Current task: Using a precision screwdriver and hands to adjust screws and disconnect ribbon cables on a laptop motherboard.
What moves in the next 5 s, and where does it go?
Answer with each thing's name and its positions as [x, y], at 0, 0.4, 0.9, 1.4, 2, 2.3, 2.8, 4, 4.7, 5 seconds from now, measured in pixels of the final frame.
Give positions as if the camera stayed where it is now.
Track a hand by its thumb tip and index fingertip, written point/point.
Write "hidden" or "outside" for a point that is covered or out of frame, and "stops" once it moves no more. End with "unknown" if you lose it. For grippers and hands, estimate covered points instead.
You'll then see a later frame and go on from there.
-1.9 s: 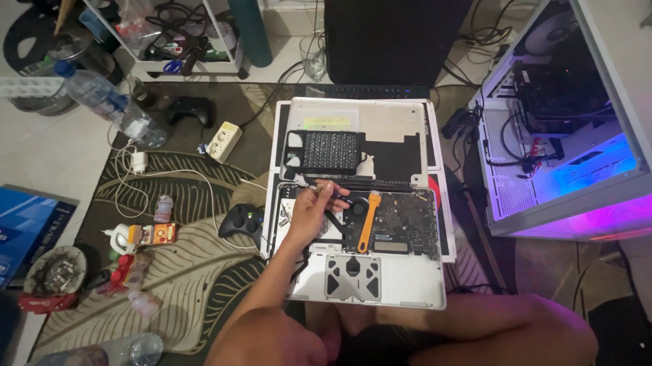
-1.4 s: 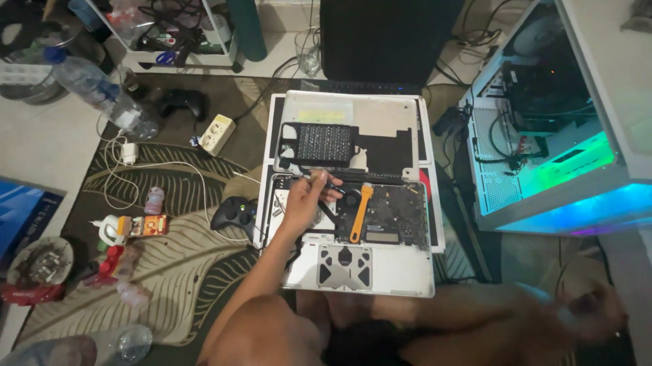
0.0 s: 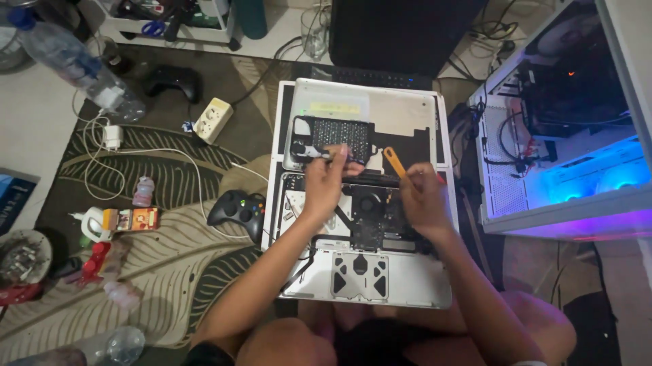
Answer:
small orange-handled brush: [400, 171] [395, 165] [392, 171] [389, 177] [413, 191] [418, 199] [414, 202] [412, 199] stops
precision screwdriver: [331, 158] [340, 161] [342, 164] [344, 164] [337, 162] [338, 162] [339, 160] [352, 170] stops
left hand: [342, 149]/[349, 154] [346, 151]/[354, 160] [347, 153]/[354, 165] [347, 153]/[354, 164] [345, 152]/[352, 161] [345, 152]/[353, 163] [348, 151]/[355, 162] [359, 161]/[364, 171] [359, 165]/[363, 170] [364, 170]/[369, 168]
right hand: [402, 183]/[405, 177] [392, 168]/[388, 164] [371, 180]/[368, 177] [421, 173]/[389, 176] [409, 181]/[414, 181] [416, 184]/[411, 190] [410, 195]/[411, 194] [401, 195]/[396, 205] stops

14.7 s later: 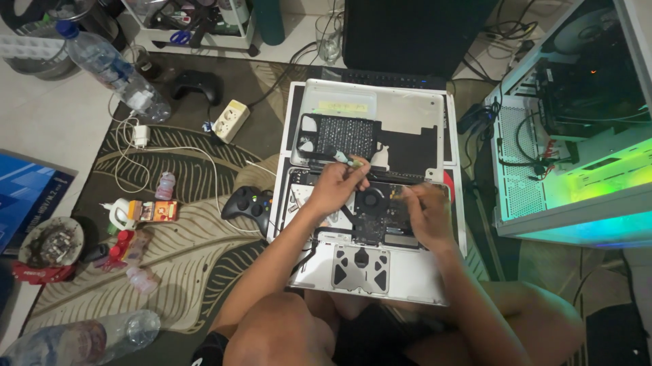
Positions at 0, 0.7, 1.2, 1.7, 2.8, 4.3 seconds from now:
precision screwdriver: [352, 165] [353, 166] [353, 165] [352, 164] [352, 165] [345, 178]
left hand: [363, 170]/[367, 171] [366, 170]/[369, 172] [365, 169]/[370, 171] [363, 170]/[367, 171] [364, 170]/[367, 172] [364, 180]/[369, 198]

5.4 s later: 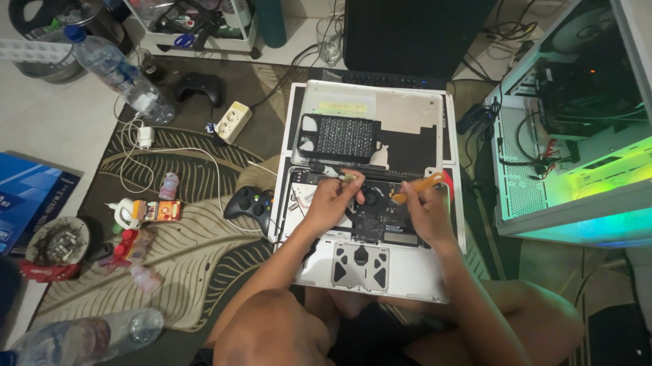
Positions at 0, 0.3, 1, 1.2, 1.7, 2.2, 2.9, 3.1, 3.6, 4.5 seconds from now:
small orange-handled brush: [418, 188] [417, 189] [417, 188] [417, 188] [417, 188] [411, 193] [388, 228] [395, 223] [406, 216] [407, 217]
right hand: [405, 186]/[401, 197] [403, 188]/[400, 198] [402, 188]/[398, 198] [403, 189]/[398, 198] [402, 189]/[400, 199] [396, 196]/[393, 199] [369, 228]/[370, 232] [377, 223]/[380, 230] [395, 211]/[397, 219] [392, 214]/[394, 221]

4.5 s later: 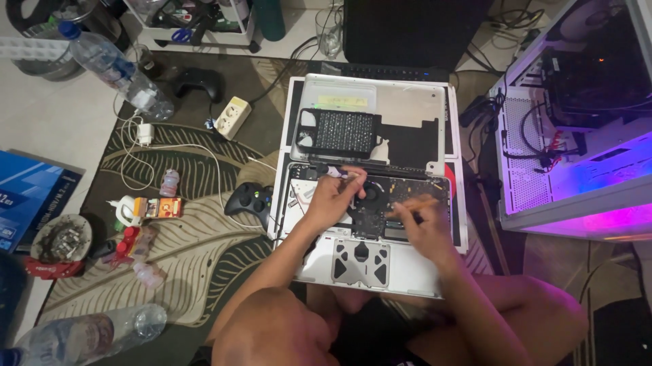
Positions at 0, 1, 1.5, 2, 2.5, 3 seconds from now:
small orange-handled brush: [411, 208] [412, 198] [414, 193] [414, 195] stops
right hand: [395, 205]/[397, 213] [398, 198]/[397, 206] [403, 194]/[399, 202] stops

